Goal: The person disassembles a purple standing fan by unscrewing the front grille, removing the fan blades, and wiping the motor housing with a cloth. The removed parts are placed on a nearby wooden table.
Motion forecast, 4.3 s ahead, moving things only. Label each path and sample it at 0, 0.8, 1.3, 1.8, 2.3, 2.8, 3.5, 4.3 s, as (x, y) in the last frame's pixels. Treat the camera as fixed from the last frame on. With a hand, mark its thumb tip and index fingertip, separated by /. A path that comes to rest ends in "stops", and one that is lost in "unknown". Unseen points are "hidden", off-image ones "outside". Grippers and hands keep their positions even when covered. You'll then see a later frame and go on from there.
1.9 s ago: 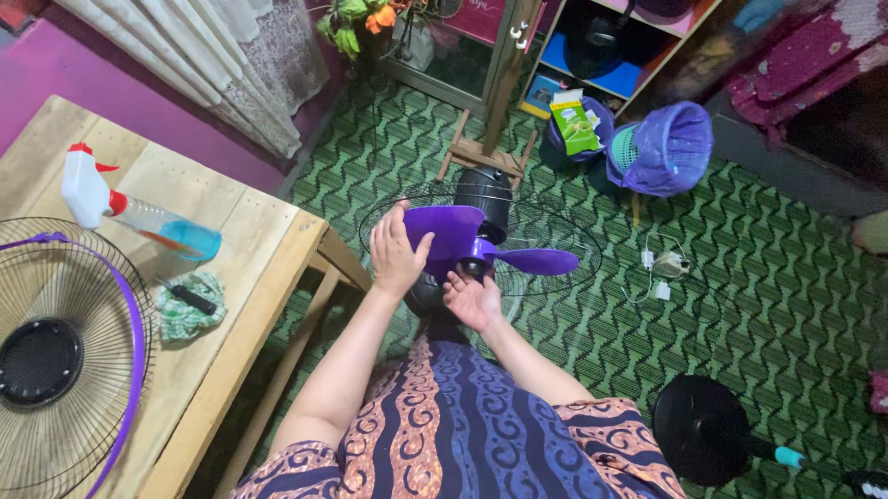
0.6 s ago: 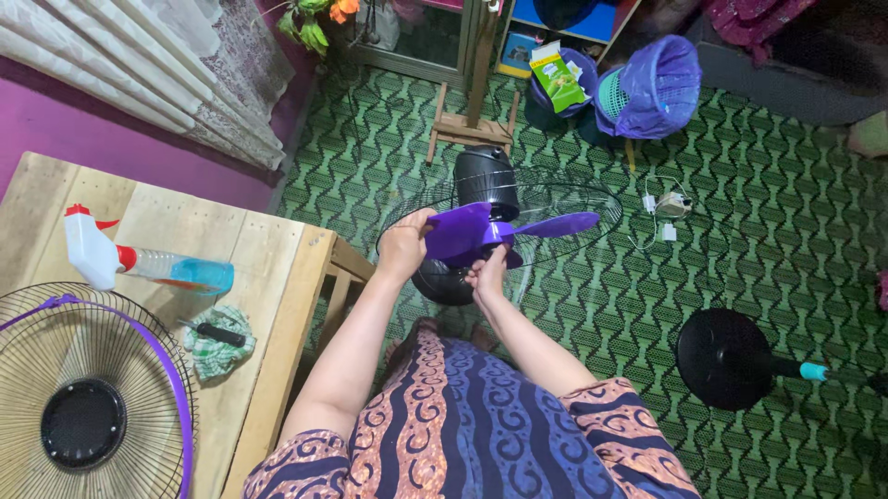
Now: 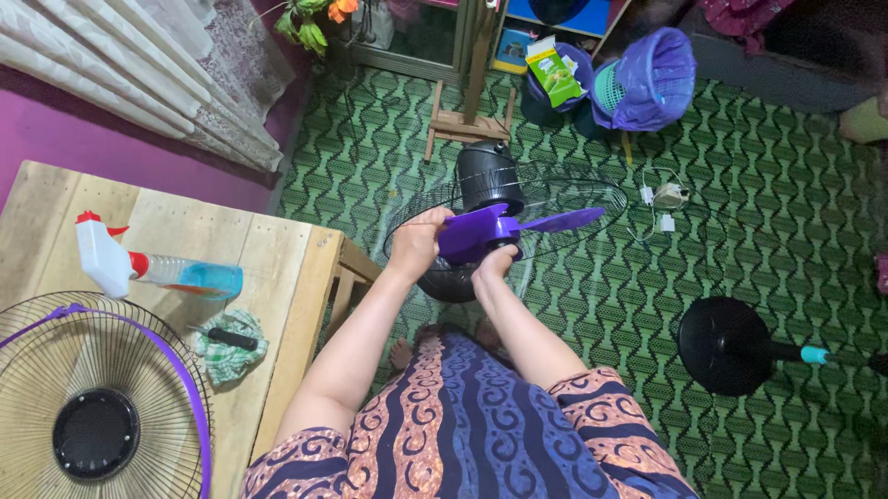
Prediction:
left hand: (439, 233)/(451, 218) (435, 226)/(442, 216) (458, 246)/(472, 228) (499, 224)/(507, 201) (498, 228)/(497, 223) (501, 222)/(501, 218) (505, 224)/(503, 222) (503, 227)/(502, 225)
right hand: (518, 240)/(497, 229) (528, 233)/(499, 245) (522, 233)/(488, 246) (509, 234)/(487, 245) (479, 232)/(484, 249) (482, 227)/(483, 244) (519, 232)/(484, 233) (506, 232)/(489, 239)

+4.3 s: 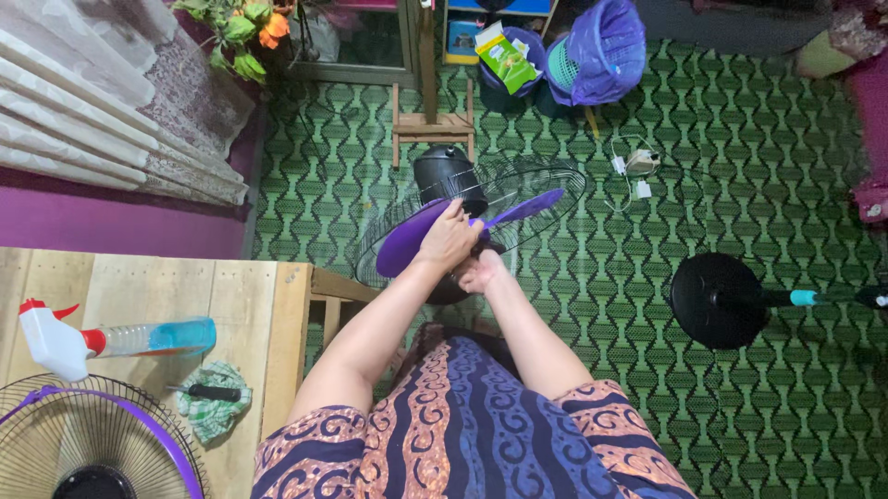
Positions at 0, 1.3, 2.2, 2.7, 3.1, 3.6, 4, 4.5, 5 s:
left hand: (471, 231)/(471, 229) (425, 235)/(427, 230) stops
right hand: (477, 233)/(462, 243) (473, 234)/(488, 231) (466, 240)/(486, 236) (476, 237)/(483, 241) stops

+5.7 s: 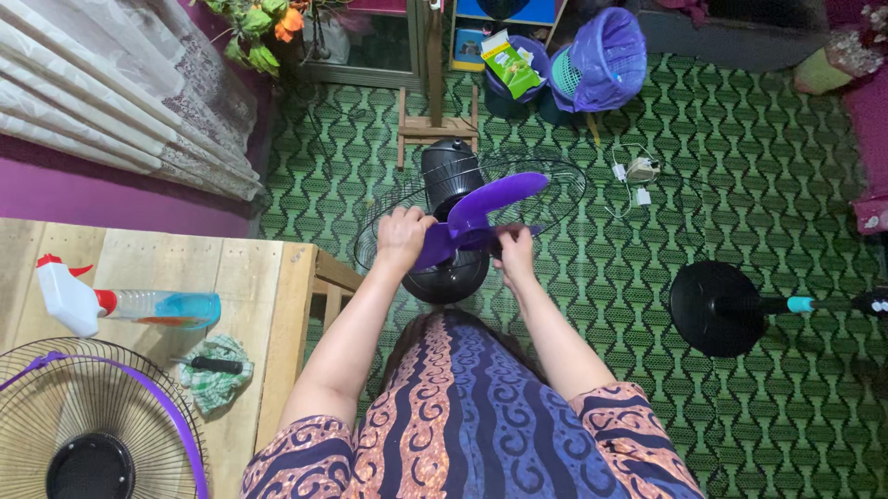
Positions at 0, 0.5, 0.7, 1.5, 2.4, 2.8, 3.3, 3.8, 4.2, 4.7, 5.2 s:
purple three-blade fan propeller: (463, 226) (463, 230) (465, 231) (469, 251) (355, 306) (201, 430) outside outside outside outside outside
black round blade cap: (498, 248) (504, 242) hidden hidden hidden hidden hidden (89, 492) outside stops
green and white cloth: (214, 374) (214, 374) (214, 374) (214, 374) (214, 374) (214, 374) (214, 374) (214, 374) (195, 372) (209, 359) (230, 343)
left hand: (425, 227)/(431, 223) (424, 229)/(431, 226) (427, 229)/(433, 225) (417, 253)/(419, 236) (293, 419)/(296, 405) outside outside outside outside outside outside
right hand: (501, 227)/(505, 221) (499, 233)/(497, 230) (501, 234)/(499, 231) (499, 245)/(498, 242) (348, 303)/(344, 299) (158, 471)/(134, 474) outside outside (119, 456)/(86, 467) (165, 419)/(146, 414) (185, 374)/(171, 369)

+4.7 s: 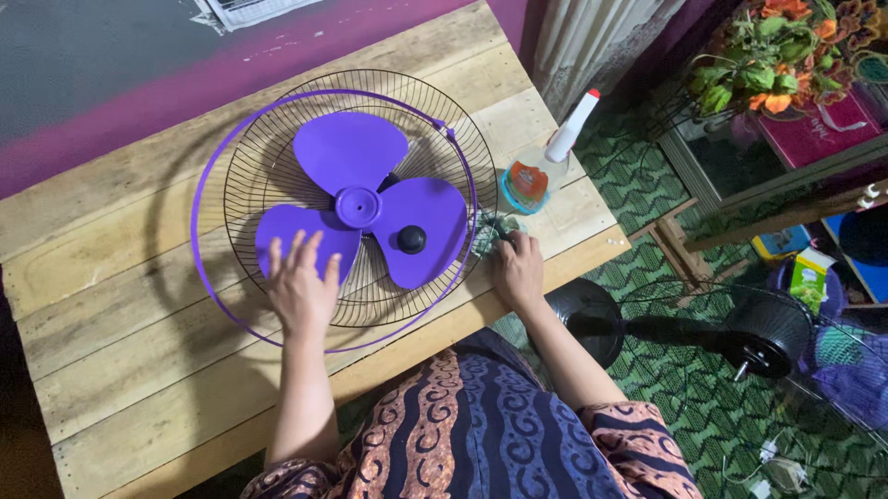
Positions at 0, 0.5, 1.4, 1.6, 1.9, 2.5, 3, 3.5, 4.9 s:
green and white cloth: (494, 234) (510, 240) (643, 344) (690, 386) (741, 429) (753, 411) (765, 395) (800, 390) (771, 338)
left hand: (337, 255)/(318, 234) (479, 309)/(486, 301) (679, 377)/(713, 375) (763, 399)/(808, 412) (881, 397)/outside (861, 371)/outside (858, 372)/outside (866, 375)/outside (868, 373)/outside
right hand: (494, 255)/(496, 240) (533, 247)/(528, 233) (666, 367)/(682, 345) (708, 401)/(720, 389) (784, 449)/(793, 456) (720, 329)/(741, 322) (827, 416)/(833, 416) (851, 399)/(858, 401) (817, 357)/(825, 356)

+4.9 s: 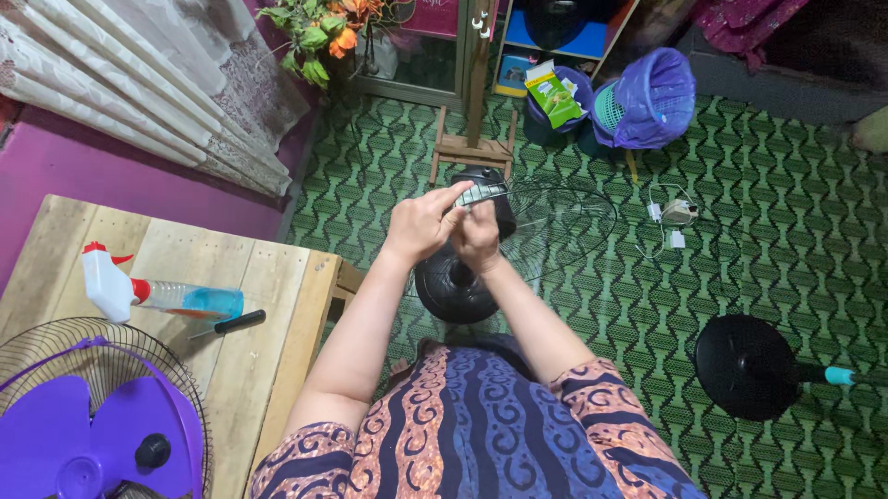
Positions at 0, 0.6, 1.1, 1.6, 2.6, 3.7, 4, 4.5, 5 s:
green and white cloth: (479, 194) (578, 239) (549, 193) (557, 201) (570, 214) (554, 237) (456, 263) (489, 257) (524, 251)
right hand: (454, 216)/(456, 211) (568, 253)/(567, 244) (528, 204)/(533, 187) (427, 283)/(416, 276) (548, 204)/(569, 199) (543, 242)/(554, 229) (443, 267)/(444, 264) (396, 279)/(391, 264) (527, 249)/(529, 248)

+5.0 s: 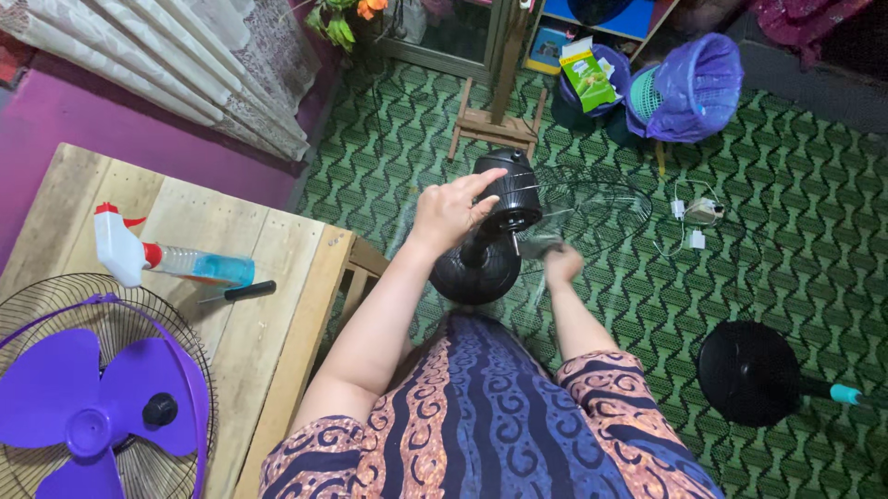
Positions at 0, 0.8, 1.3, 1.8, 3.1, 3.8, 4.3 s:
green and white cloth: (542, 247) (572, 196) (522, 195) (559, 216) (497, 248) (557, 222) (494, 202)
right hand: (546, 245)/(548, 244) (563, 196)/(571, 185) (523, 212)/(522, 212) (539, 215)/(543, 215) (508, 242)/(500, 232) (556, 234)/(552, 228) (468, 223)/(465, 217)

